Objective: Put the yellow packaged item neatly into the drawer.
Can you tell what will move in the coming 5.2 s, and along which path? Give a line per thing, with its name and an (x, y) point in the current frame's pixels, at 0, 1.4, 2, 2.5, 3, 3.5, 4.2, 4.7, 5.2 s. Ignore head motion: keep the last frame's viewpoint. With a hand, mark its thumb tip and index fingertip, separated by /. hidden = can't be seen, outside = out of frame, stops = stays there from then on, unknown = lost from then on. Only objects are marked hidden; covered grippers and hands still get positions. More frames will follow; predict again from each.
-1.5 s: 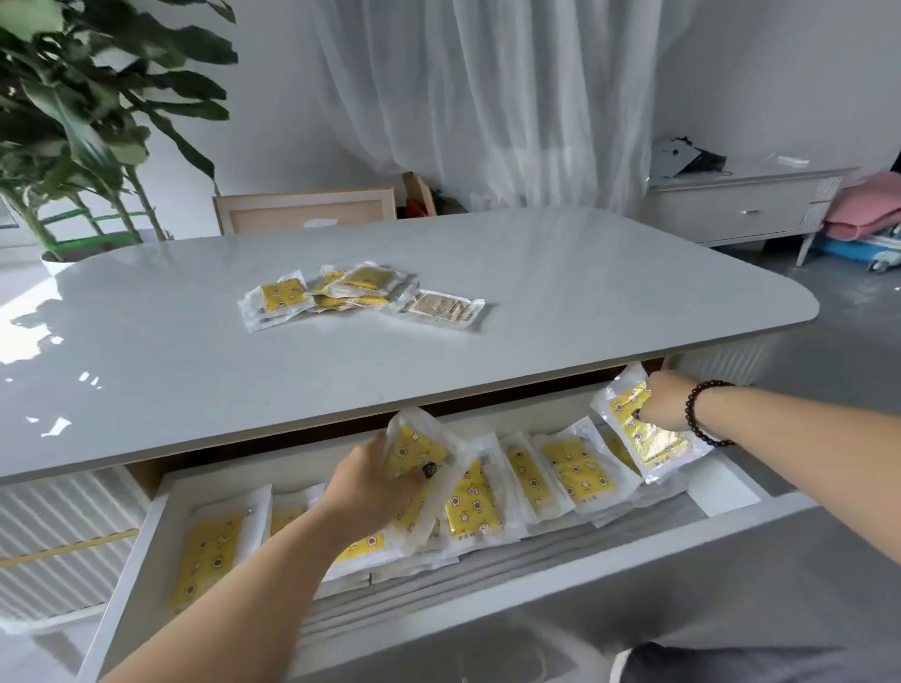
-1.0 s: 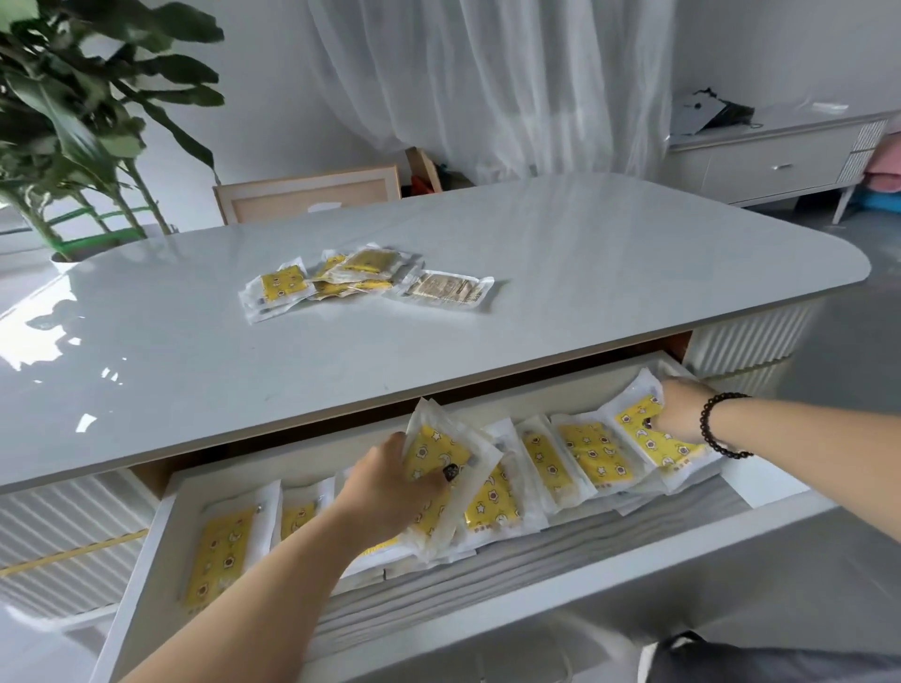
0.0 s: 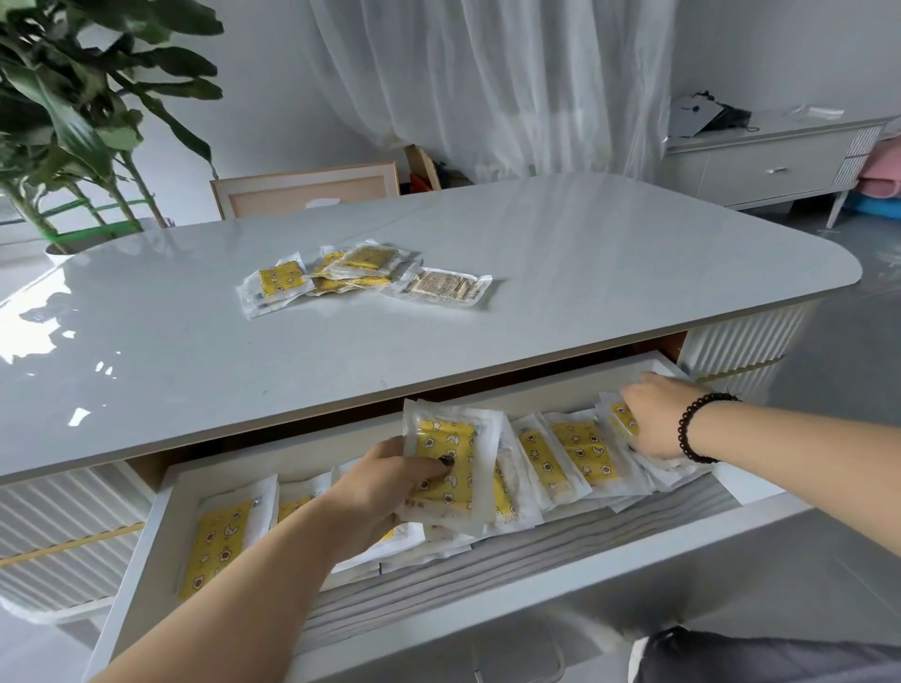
small stack of yellow packets: (449, 463) (633, 418) (617, 434) (619, 447) (619, 447) hidden hidden hidden hidden
small stack of yellow packets: (279, 282) (279, 282) (279, 282) (279, 282) (279, 282) (279, 282) (275, 271) (254, 269) (282, 277)
small stack of yellow packets: (369, 259) (369, 259) (369, 259) (369, 259) (369, 259) (369, 259) (348, 249) (361, 251) (341, 255)
left hand: (445, 471)/(452, 455) (456, 465)/(463, 463) (447, 472)/(458, 468) (410, 459)/(427, 449) (316, 383)/(338, 374) (251, 310)/(242, 297) (283, 285)/(230, 260) (220, 267)/(200, 240) (280, 280)/(232, 243)
right hand: (631, 430)/(634, 418) (625, 408)/(642, 390) (612, 423)/(621, 408) (575, 421)/(580, 422) (484, 353)/(483, 357) (396, 310)/(393, 293) (340, 273)/(367, 261) (353, 257)/(393, 249) (377, 263)/(368, 249)

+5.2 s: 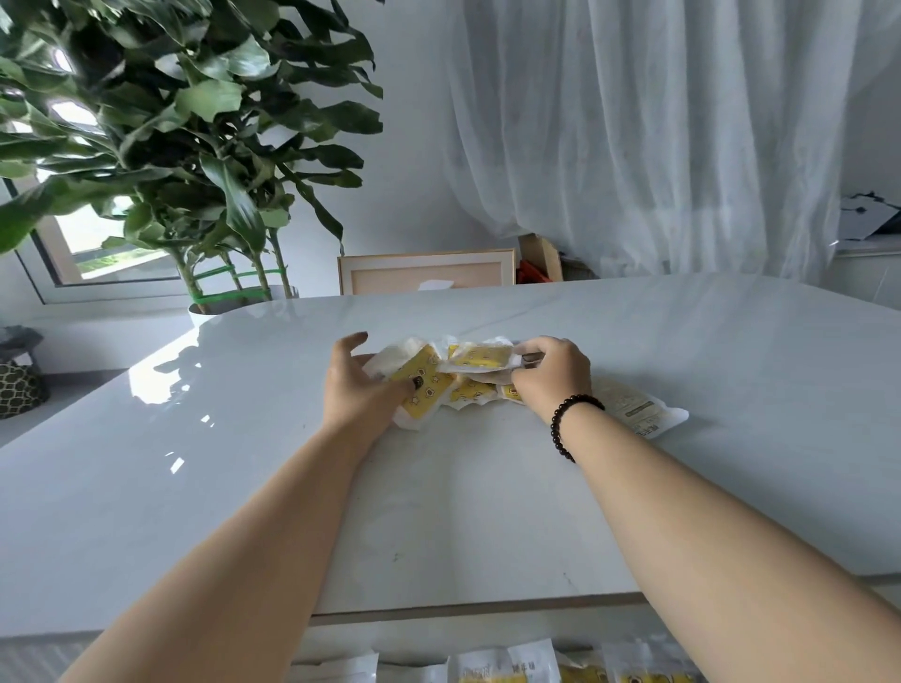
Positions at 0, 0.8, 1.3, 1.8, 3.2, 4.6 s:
small stack of yellow packets: (415, 377) (400, 372) (419, 387) (409, 380) (366, 349) (381, 355)
small stack of yellow packets: (481, 356) (486, 359) (487, 350) (501, 342) (473, 361) (447, 387)
left hand: (413, 381)/(368, 333) (374, 355)/(369, 352) (396, 360)/(392, 352) (379, 360)/(378, 350) (369, 348)/(337, 350) (380, 358)/(383, 357)
right hand: (525, 371)/(513, 352) (503, 367)/(525, 331) (515, 338)/(518, 310) (533, 332)/(542, 309) (466, 395)/(477, 357) (471, 389)/(474, 353)

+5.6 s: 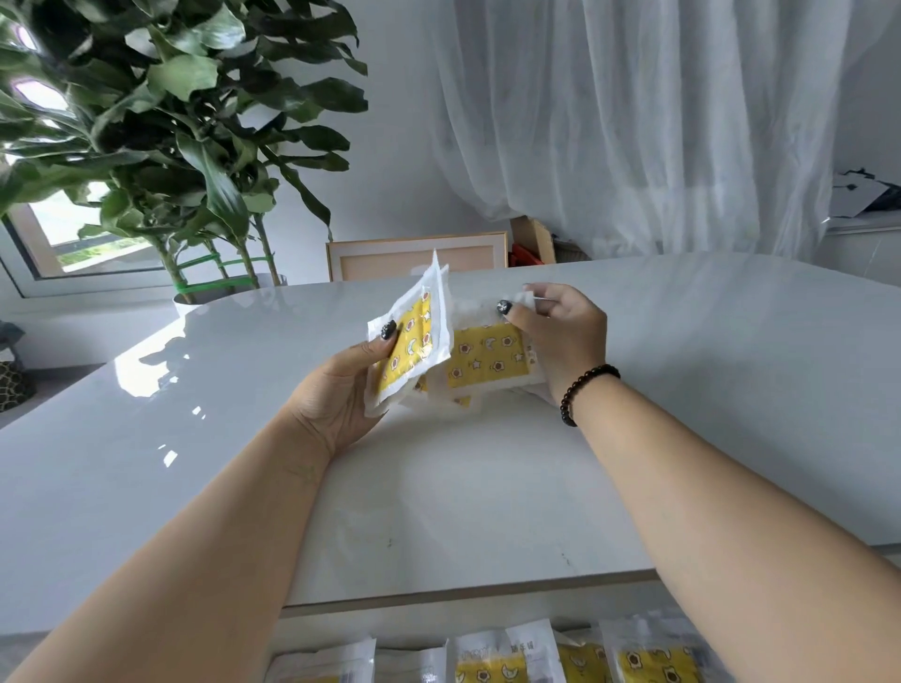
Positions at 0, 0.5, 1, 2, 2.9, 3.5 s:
small stack of yellow packets: (412, 338) (420, 351) (423, 348) (357, 335) (354, 379) (374, 398)
small stack of yellow packets: (487, 355) (482, 389) (491, 356) (458, 361) (488, 379) (503, 388)
left hand: (402, 344)/(426, 335) (415, 370)/(439, 357) (419, 361)/(431, 351) (354, 338)/(344, 318) (353, 388)/(358, 347) (374, 392)/(378, 363)
right hand: (507, 307)/(519, 292) (490, 328)/(493, 330) (482, 302)/(504, 290) (473, 354)/(467, 323) (503, 367)/(497, 356) (515, 374)/(507, 367)

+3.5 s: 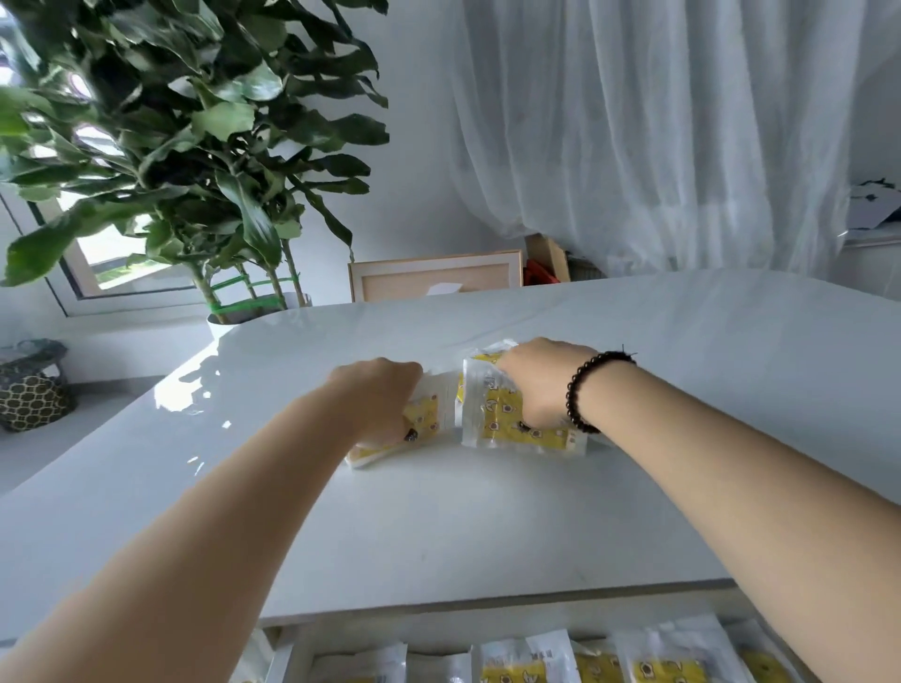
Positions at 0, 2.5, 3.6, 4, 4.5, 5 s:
small stack of yellow packets: (404, 423) outside outside stops
small stack of yellow packets: (521, 413) outside outside outside outside outside
left hand: (403, 416)/(405, 389) outside outside outside outside outside
right hand: (531, 400)/(524, 394) outside outside outside (849, 666)/(890, 658) (846, 677)/(841, 635)

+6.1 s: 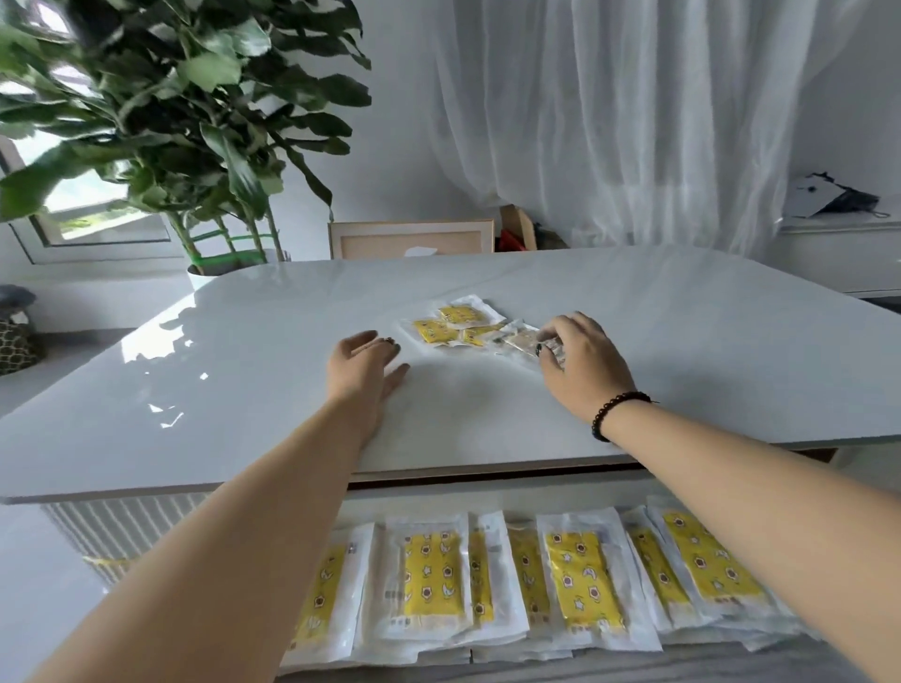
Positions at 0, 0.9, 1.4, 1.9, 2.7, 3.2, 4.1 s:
yellow patterned packet: (432, 331) (423, 334) (405, 311) (409, 288) (386, 308) (396, 321) (401, 320)
yellow patterned packet: (463, 313) (463, 313) (438, 319) (437, 295) (404, 317) (408, 329) (413, 320)
yellow packet with white printed back: (528, 341) (528, 341) (528, 341) (528, 341) (547, 352) (473, 292) (450, 332)
left hand: (392, 351)/(380, 338) (428, 336)/(383, 303) (390, 317)/(368, 294) (412, 328)/(407, 302) (408, 310)/(370, 303) (400, 325)/(413, 304) (403, 305)/(416, 316)
right hand: (549, 348)/(544, 340) (459, 334)/(456, 336) (446, 333)/(459, 348) (453, 321)/(454, 328) (455, 343)/(486, 327) (489, 313)/(479, 294) (443, 354)/(437, 324)

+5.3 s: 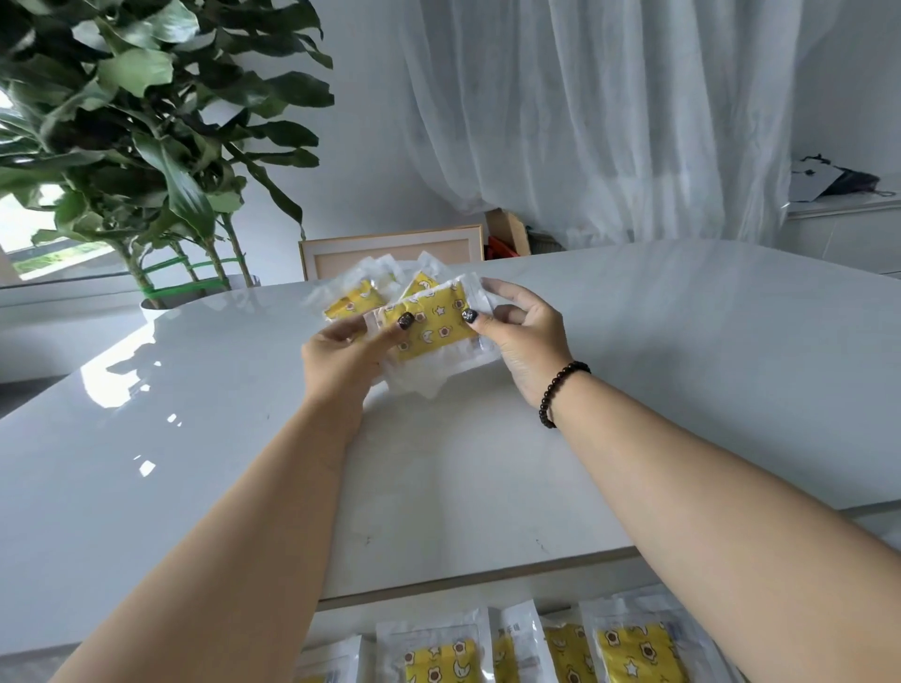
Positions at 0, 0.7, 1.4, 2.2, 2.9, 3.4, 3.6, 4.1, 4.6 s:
yellow patterned packet: (360, 304) (391, 309) (423, 361) (393, 337) (420, 338) (429, 328) (433, 327) (423, 338) (508, 387)
yellow patterned packet: (420, 290) (432, 301) (439, 358) (429, 333) (437, 347) (441, 340) (445, 338) (435, 352) (521, 414)
yellow packet with white printed back: (436, 327) (450, 343) (474, 367) (460, 360) (462, 377) (462, 366) (464, 365) (464, 381) (557, 529)
left hand: (409, 328)/(394, 317) (427, 326)/(423, 343) (450, 365)/(450, 364) (426, 326)/(418, 343) (451, 377)/(443, 357) (457, 398)/(442, 363) (457, 399)/(451, 356) (456, 418)/(451, 385) (583, 576)/(556, 477)
right hand: (464, 318)/(478, 282) (452, 319)/(472, 312) (454, 311)/(469, 323) (466, 315)/(483, 299) (468, 369)/(464, 344) (460, 375)/(453, 338) (459, 373)/(455, 335) (454, 383)/(512, 351) (571, 514)/(567, 495)

